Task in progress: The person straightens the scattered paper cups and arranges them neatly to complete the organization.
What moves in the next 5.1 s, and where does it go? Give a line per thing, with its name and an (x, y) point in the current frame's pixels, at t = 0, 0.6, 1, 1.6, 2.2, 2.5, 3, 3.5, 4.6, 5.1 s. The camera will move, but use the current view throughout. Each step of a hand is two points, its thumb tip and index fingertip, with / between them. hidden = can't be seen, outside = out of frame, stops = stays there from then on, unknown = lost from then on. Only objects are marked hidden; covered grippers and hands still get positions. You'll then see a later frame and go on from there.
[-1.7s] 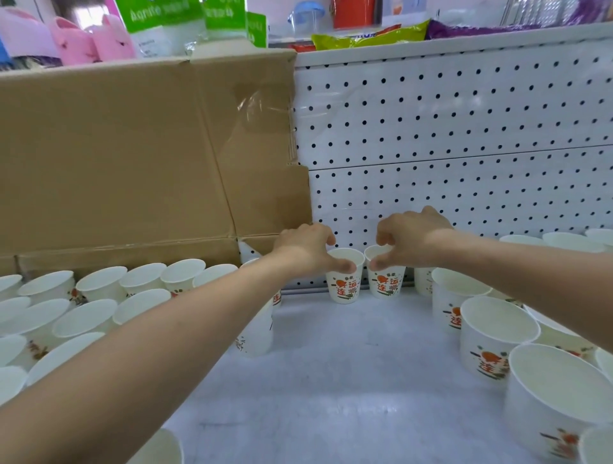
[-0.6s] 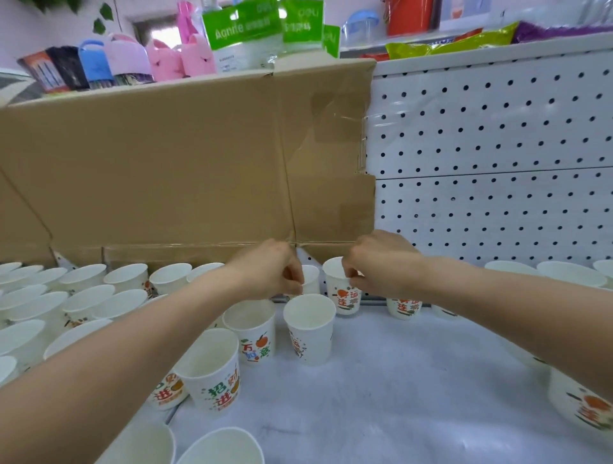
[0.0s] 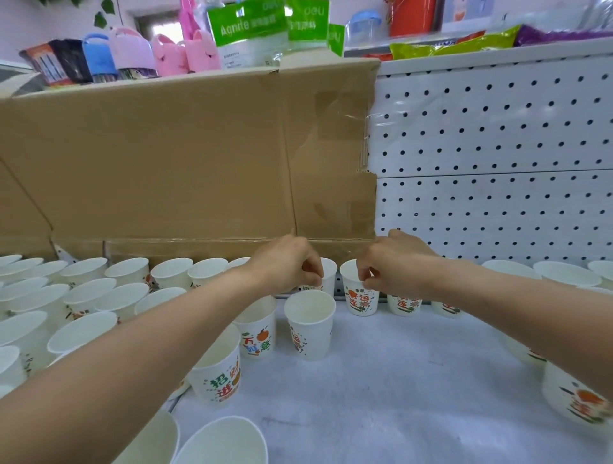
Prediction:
paper cup with red lettering: (310, 323) (310, 323) (336, 329) (475, 343) (476, 334) (477, 331) (476, 322) (481, 318) stops
paper cup with multicolor lettering: (255, 326) (255, 326) (261, 326) (399, 340) (409, 330) (410, 328) (416, 319) (421, 304) stops
paper cup with red lettering: (223, 443) (223, 443) (223, 443) (223, 443) (223, 443) (223, 443) (223, 443) (223, 443) (479, 407) (509, 386)
paper cup with multicolor lettering: (151, 440) (151, 440) (151, 440) (151, 440) (151, 440) (151, 440) (151, 440) (151, 440) (355, 375) (420, 355)
left hand: (320, 281)/(319, 282) (283, 300)/(283, 274) (275, 329)/(281, 285) (440, 325)/(409, 286) (426, 334)/(413, 282) (430, 324)/(408, 280) (431, 313)/(413, 274) (414, 340)/(394, 292) (360, 448)/(356, 369) (460, 404)/(437, 321)
right hand: (362, 274)/(362, 277) (313, 307)/(310, 276) (321, 339)/(307, 287) (473, 343)/(444, 281) (478, 337)/(454, 278) (469, 321)/(471, 272) (471, 315)/(467, 267) (451, 354)/(420, 299) (460, 436)/(449, 339) (498, 401)/(491, 322)

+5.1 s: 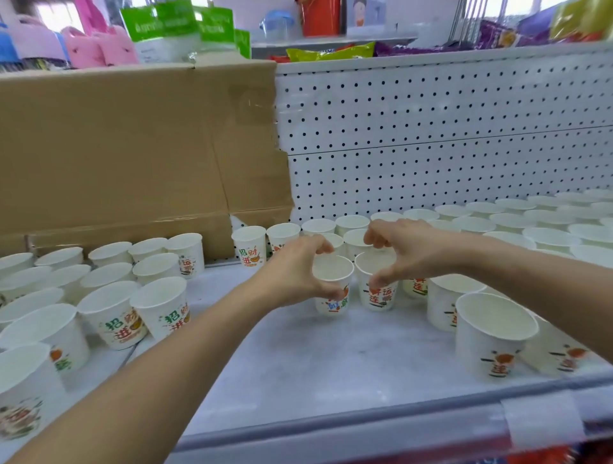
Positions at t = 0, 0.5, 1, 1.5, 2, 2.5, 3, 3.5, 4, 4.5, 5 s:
paper cup with red lettering: (377, 280) (379, 277) (380, 277) (379, 277) (384, 268) stops
paper cup with multicolor lettering: (332, 285) (338, 281) (338, 282) (337, 282) (337, 273) stops
paper cup with green and red lettering: (163, 308) (163, 308) (163, 308) (163, 308) (163, 308) (161, 311) (263, 298) (404, 310) stops
paper cup with green and red lettering: (114, 315) (114, 315) (114, 315) (114, 315) (114, 315) (111, 317) (198, 311) (345, 316) (352, 310) stops
left hand: (345, 292)/(332, 247) (352, 273)/(331, 244) (352, 273)/(333, 240) (350, 273)/(331, 240) (339, 269)/(319, 235) (92, 304)/(87, 295) (175, 307)/(175, 310) (335, 309)/(339, 309) (334, 299)/(344, 297) stops
right hand: (365, 284)/(364, 242) (372, 272)/(371, 239) (379, 267)/(377, 261) (385, 268)/(384, 263) (360, 281)/(353, 256) (178, 300)/(158, 283) (278, 313)/(280, 316) (407, 302)/(404, 298) (410, 308)/(414, 304) (420, 316)/(427, 313) (417, 312)/(421, 305)

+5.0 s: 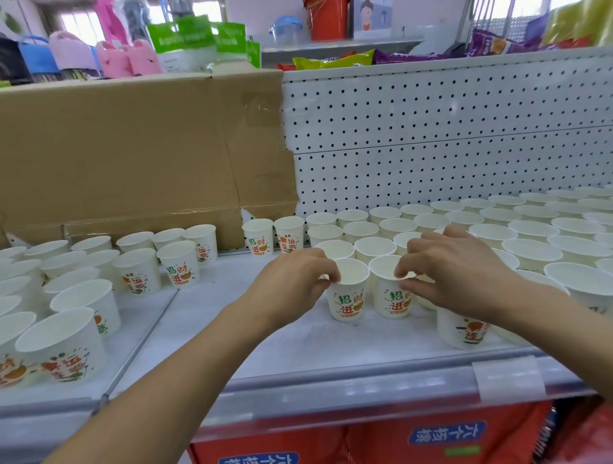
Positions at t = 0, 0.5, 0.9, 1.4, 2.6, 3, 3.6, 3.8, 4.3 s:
paper cup with orange print: (61, 345) (61, 345) (54, 350) (77, 343) (412, 320) stops
paper cup with green and red lettering: (11, 350) (11, 350) (24, 345) (31, 349) (357, 320) stops
left hand: (330, 278)/(340, 275) (175, 323)/(172, 285) outside outside (370, 317)/(373, 313) (370, 320)/(373, 313) (384, 334)/(373, 305) (372, 333)/(358, 292) (128, 248)/(135, 246)
right hand: (402, 289)/(405, 283) (217, 323)/(208, 280) (60, 369)/(50, 358) (89, 354)/(80, 348) (440, 314)/(441, 320) (440, 315)/(442, 316) (438, 317)/(438, 311) (425, 316)/(413, 301) (220, 240)/(219, 246)

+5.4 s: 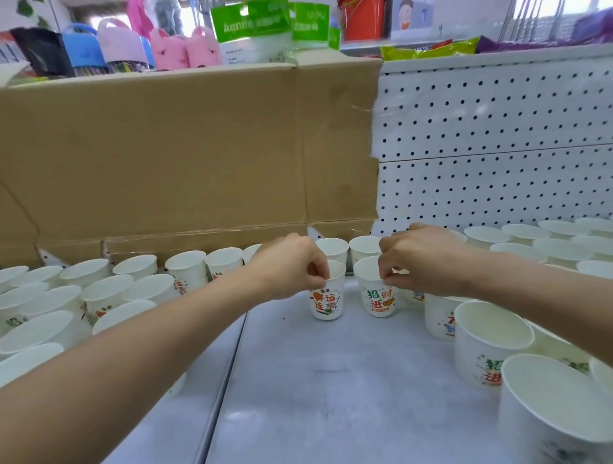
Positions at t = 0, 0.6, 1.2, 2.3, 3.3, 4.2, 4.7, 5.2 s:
paper cup with green and red lettering: (377, 286) (378, 282) (379, 271) stops
paper cup with red lettering: (327, 290) (337, 284) (335, 275) stops
paper cup with red lettering: (262, 265) (262, 265) (262, 265) (398, 322) (401, 301) stops
paper cup with red lettering: (225, 262) (225, 262) (225, 262) (341, 327) (349, 304) stops
paper cup with multicolor lettering: (150, 354) (150, 354) (150, 354) (150, 354) (150, 354) (138, 351) (387, 374) (425, 386)
paper cup with multicolor lettering: (30, 395) (30, 395) (30, 395) (30, 395) (30, 395) (11, 398) (296, 396) (351, 403)
left hand: (320, 279)/(324, 281) (331, 278)/(336, 277) (220, 270)/(225, 254) (343, 320)/(345, 319) (365, 330)/(357, 277) (4, 422)/(15, 399) (306, 393)/(310, 385) (329, 383)/(335, 343)
right hand: (379, 271)/(382, 275) (384, 269)/(387, 271) (282, 256)/(278, 249) (404, 314)/(412, 316) (397, 322)/(374, 292) (152, 380)/(151, 383) (426, 395)/(421, 391) (454, 396)/(466, 399)

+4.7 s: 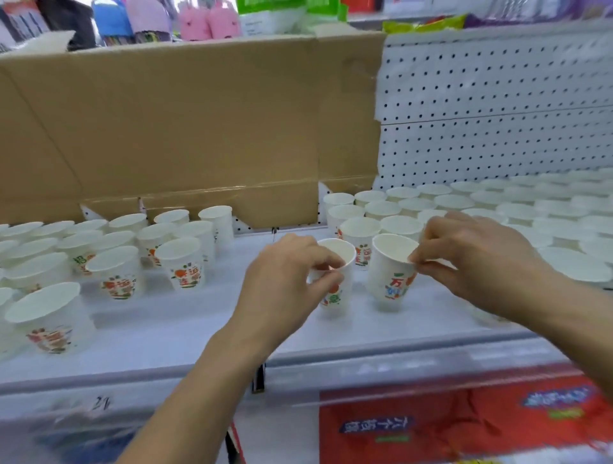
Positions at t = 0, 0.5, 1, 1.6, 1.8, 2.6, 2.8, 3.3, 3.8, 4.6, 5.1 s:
paper cup with multicolor lettering: (393, 269) (420, 275) (424, 266) (425, 263) (425, 252) stops
paper cup with multicolor lettering: (333, 276) (371, 278) (381, 270) (378, 265) (373, 258) stops
paper cup with red lettering: (182, 263) (182, 263) (182, 263) (182, 263) (182, 263) (185, 265) (195, 259) (427, 282) (450, 297) (450, 297) (457, 299)
paper cup with red lettering: (117, 274) (117, 274) (117, 274) (117, 274) (117, 274) (124, 273) (145, 271) (363, 286) (392, 297) stops
left hand: (341, 271)/(343, 267) (356, 266)/(359, 241) (381, 264)/(383, 259) (380, 258)/(382, 256) (381, 258)/(370, 232) (96, 270)/(109, 276) (139, 268)/(146, 262) (371, 290)/(372, 282) (414, 301)/(412, 280) (411, 316)/(399, 264) (428, 317)/(396, 249)
right hand: (421, 277)/(417, 272) (439, 277)/(448, 275) (443, 261)/(451, 263) (430, 251)/(425, 251) (426, 259)/(416, 240) (187, 262)/(185, 260) (201, 271)/(209, 275) (455, 294)/(450, 290) (475, 303)/(470, 297) (488, 291)/(476, 293) (481, 297)/(449, 267)

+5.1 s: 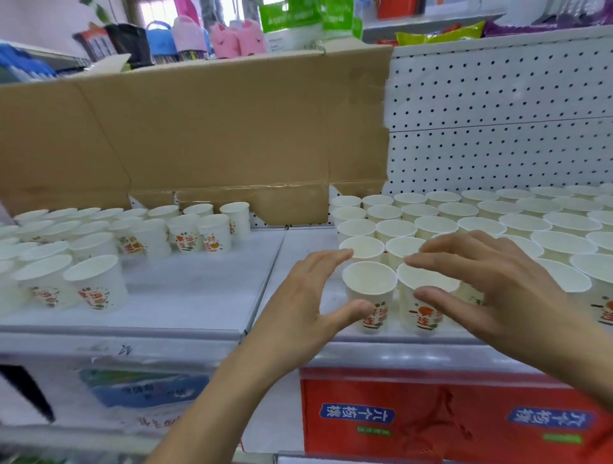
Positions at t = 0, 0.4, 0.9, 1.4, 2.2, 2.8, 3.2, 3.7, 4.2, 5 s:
paper cup with green and red lettering: (215, 232) (215, 232) (205, 231) (250, 199) (296, 204) (275, 191) stops
paper cup with red lettering: (185, 233) (185, 233) (176, 229) (203, 221) (270, 207) (260, 197) stops
paper cup with red lettering: (236, 218) (236, 218) (236, 218) (236, 218) (236, 218) (236, 218) (231, 222) (304, 226) stops
paper cup with red lettering: (198, 210) (198, 210) (198, 210) (198, 210) (198, 210) (198, 210) (200, 218) (261, 226) (267, 231) (271, 228)
left hand: (375, 304)/(360, 245) (199, 248)/(203, 219) (173, 221)/(177, 215) (201, 215)/(202, 217) (271, 204)/(275, 206) (210, 194)/(213, 189) (192, 212)/(193, 214) (246, 216)/(253, 218) (261, 230)/(266, 222) (262, 225)/(267, 226)
right hand: (421, 290)/(406, 264) (285, 230)/(275, 223) (206, 228)/(206, 220) (262, 191)/(265, 194) (314, 199)/(317, 202) (248, 199)/(252, 199) (228, 209)/(232, 211) (301, 216)/(300, 216) (294, 222)/(298, 215) (294, 215)/(301, 217)

